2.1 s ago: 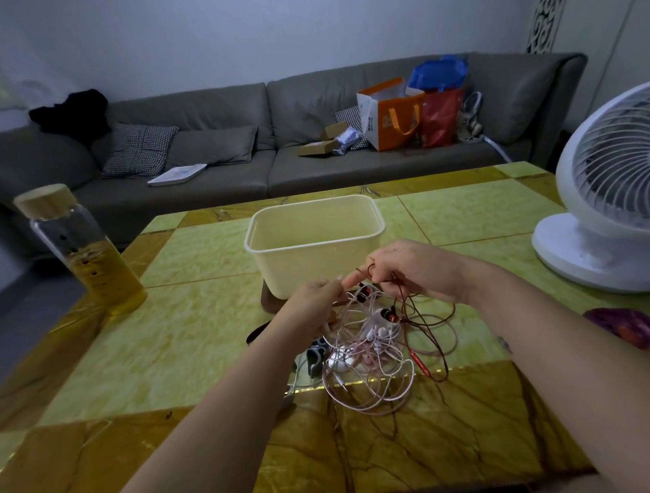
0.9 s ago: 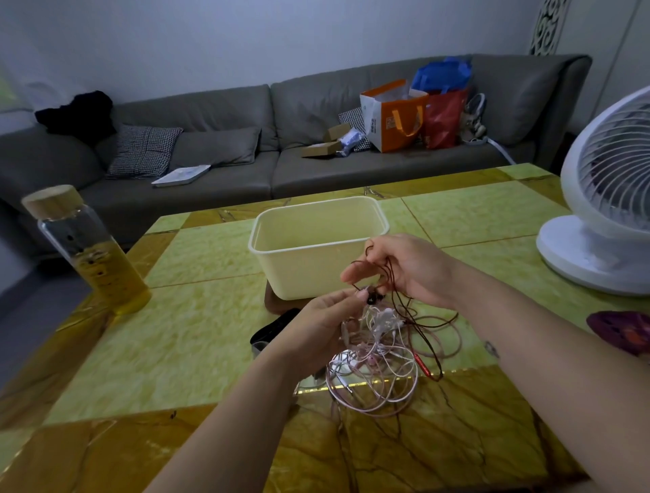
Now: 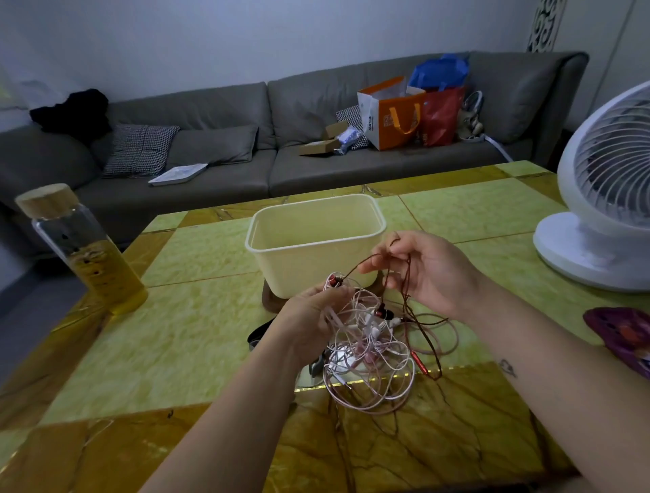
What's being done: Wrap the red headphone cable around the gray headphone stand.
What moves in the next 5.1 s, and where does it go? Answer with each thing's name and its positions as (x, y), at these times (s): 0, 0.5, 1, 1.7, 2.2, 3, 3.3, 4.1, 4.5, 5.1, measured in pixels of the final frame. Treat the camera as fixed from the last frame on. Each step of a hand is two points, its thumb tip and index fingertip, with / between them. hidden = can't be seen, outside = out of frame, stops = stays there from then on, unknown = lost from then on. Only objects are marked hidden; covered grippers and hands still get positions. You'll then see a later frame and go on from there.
red wired earphones: (408, 310) (414, 300) (441, 346) (480, 229) (480, 224) (326, 306) (326, 292) (357, 229) (339, 261) (299, 271)
tangle of white and pink earphones: (368, 348) (369, 348) (376, 348) (416, 298) (451, 288) (397, 320) stops
left hand: (351, 293)/(351, 290) (336, 279)/(348, 282) (381, 390)/(374, 313) (412, 296)/(403, 284) (435, 305)/(427, 269) (315, 261)/(341, 282) (293, 258)/(311, 259) (253, 249)/(258, 265) (228, 251)/(240, 254) (277, 275)/(284, 282)
right hand: (388, 249)/(391, 258) (416, 231)/(432, 236) (417, 362)/(432, 349) (496, 155)/(504, 158) (471, 170)/(482, 173) (306, 259)/(306, 290) (333, 268)/(329, 291) (396, 224)/(381, 240) (393, 282)/(390, 296) (299, 258)/(298, 266)

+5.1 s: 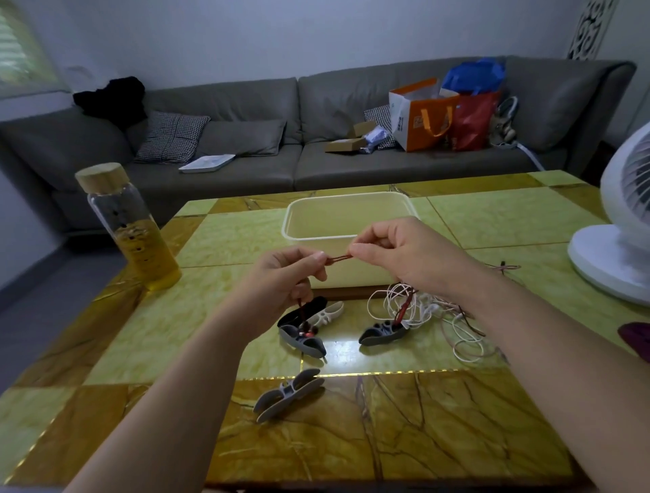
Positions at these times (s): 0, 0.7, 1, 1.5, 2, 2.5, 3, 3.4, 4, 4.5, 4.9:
red wired earphones: (345, 258) (368, 271) (406, 324) (361, 347) (352, 339) (355, 338) (363, 302) (375, 302) (353, 332) (338, 323) (345, 316)
gray headphone cable winder: (288, 393) (288, 393) (288, 393) (293, 398) (333, 320) (352, 315) (364, 334) (377, 356) (335, 324) (331, 321) (333, 316)
left hand: (325, 259)/(330, 268) (338, 311)/(346, 313) (346, 320)/(350, 318) (300, 391)/(300, 374) (355, 325)/(353, 306) (365, 323)/(370, 304) (379, 344)/(382, 321) (390, 354)/(396, 333) (338, 315)/(344, 311) (344, 300)/(345, 294) (338, 296)/(343, 291)
right hand: (347, 245)/(345, 253) (369, 251)/(376, 257) (375, 286)/(379, 290) (350, 313)/(356, 318) (338, 300)/(346, 302) (331, 285)/(340, 285) (348, 250)/(349, 250) (363, 222)/(365, 223) (366, 297)/(365, 297) (338, 323)/(339, 312) (339, 324)/(347, 312)

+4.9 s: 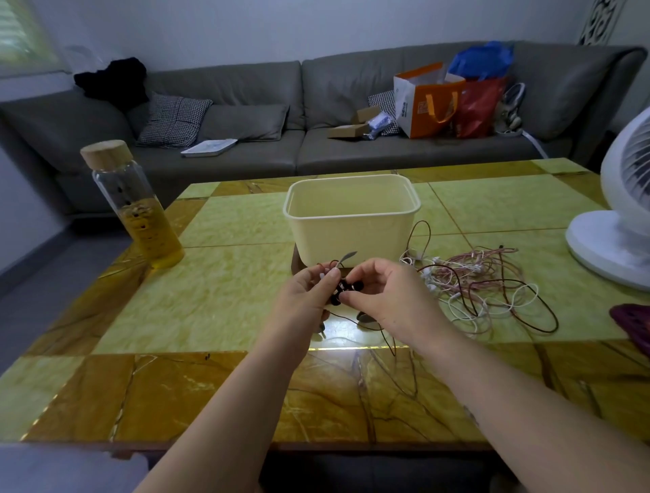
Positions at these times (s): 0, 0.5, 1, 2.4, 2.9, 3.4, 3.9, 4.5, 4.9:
red wired earphones: (343, 289) (349, 288) (349, 289) (348, 279) (351, 280) (348, 293) (356, 331) (354, 311) (332, 275)
gray headphone cable winder: (331, 281) (332, 280) (340, 279) (338, 277) (342, 274) (341, 280) (358, 312) (352, 290) (326, 267)
left hand: (337, 270)/(342, 266) (343, 280)/(347, 268) (356, 280)/(342, 276) (339, 270)/(342, 267) (341, 271)/(344, 269) (349, 278)/(345, 275) (365, 323)/(346, 301) (360, 301)/(357, 279) (323, 264)/(332, 258)
right hand: (337, 296)/(345, 284) (344, 293)/(352, 280) (356, 288)/(350, 285) (351, 288)/(351, 262) (350, 286)/(352, 263) (359, 294)/(349, 278) (347, 261)/(350, 307) (343, 282)/(334, 294) (348, 278)/(347, 264)

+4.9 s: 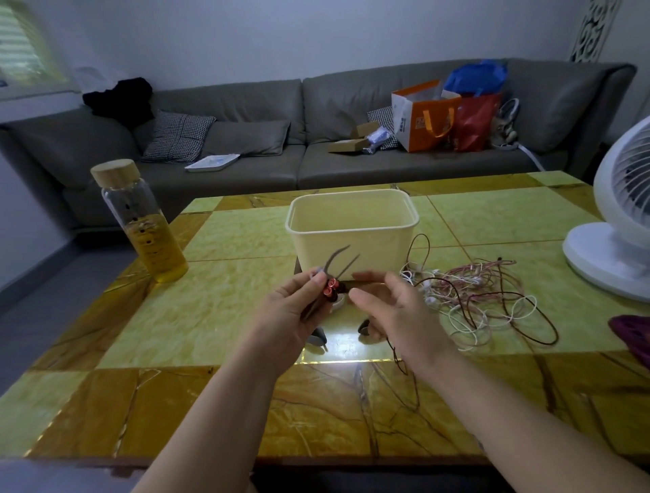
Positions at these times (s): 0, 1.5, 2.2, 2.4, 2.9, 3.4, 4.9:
red wired earphones: (333, 289) (365, 281) (367, 286) (366, 279) (343, 273) (363, 285) (367, 284)
gray headphone cable winder: (327, 282) (351, 284) (352, 287) (353, 282) (330, 273) (349, 281) (356, 280)
left hand: (324, 279)/(333, 273) (350, 281)/(357, 279) (352, 285)/(356, 281) (353, 281)/(357, 277) (336, 273)/(337, 272) (356, 283)/(351, 276) (361, 282)/(357, 273)
right hand: (348, 292)/(348, 278) (369, 285)/(360, 261) (367, 287)/(359, 268) (373, 282)/(364, 262) (356, 312)/(341, 308) (357, 249)/(364, 255) (360, 236)/(366, 239)

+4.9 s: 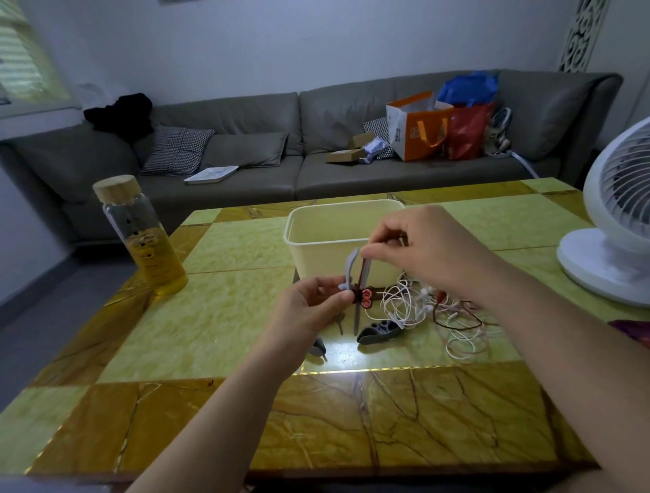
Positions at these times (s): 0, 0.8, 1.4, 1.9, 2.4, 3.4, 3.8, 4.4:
red wired earphones: (364, 295) (325, 257) (370, 296) (328, 256) (352, 283) (321, 250) (338, 277) (381, 292)
gray headphone cable winder: (352, 291) (319, 263) (361, 292) (320, 261) (343, 279) (313, 248) (334, 268) (375, 287)
left hand: (358, 292)/(353, 283) (319, 266)/(319, 260) (354, 301)/(361, 281) (323, 269)/(325, 259) (338, 291)/(341, 276) (315, 255)/(315, 241) (333, 276)/(333, 265) (370, 290)/(377, 281)
right hand: (355, 248)/(362, 250) (346, 290)/(333, 300) (359, 243)/(372, 244) (340, 285)/(333, 307) (345, 261)/(347, 263) (340, 281)/(325, 278) (330, 281)/(347, 285) (366, 240)/(380, 268)

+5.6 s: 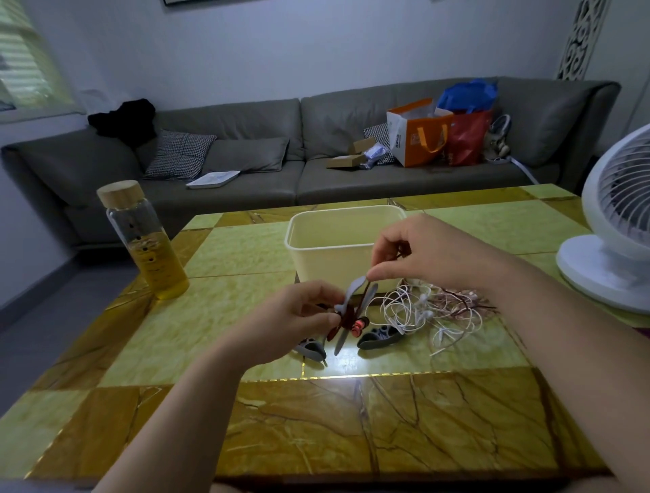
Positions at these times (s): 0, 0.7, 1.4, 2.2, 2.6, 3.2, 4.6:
red wired earphones: (352, 321) (300, 243) (232, 180) (253, 190) (280, 209) (359, 261) (275, 229)
tangle of white and pink earphones: (432, 310) (432, 310) (432, 310) (427, 278) (426, 293) stops
gray headphone cable winder: (348, 314) (298, 245) (222, 181) (246, 194) (274, 211) (349, 259) (268, 230)
left hand: (337, 318)/(350, 304) (300, 256)/(317, 236) (226, 187)/(241, 178) (245, 198)/(261, 188) (270, 215)/(289, 206) (344, 265)/(363, 255) (268, 234)/(280, 227)
right hand: (361, 278)/(371, 272) (360, 258)/(355, 286) (415, 258)/(418, 280) (399, 128)/(387, 160) (374, 195)/(375, 233) (369, 236)/(358, 266) (441, 208)/(434, 204)

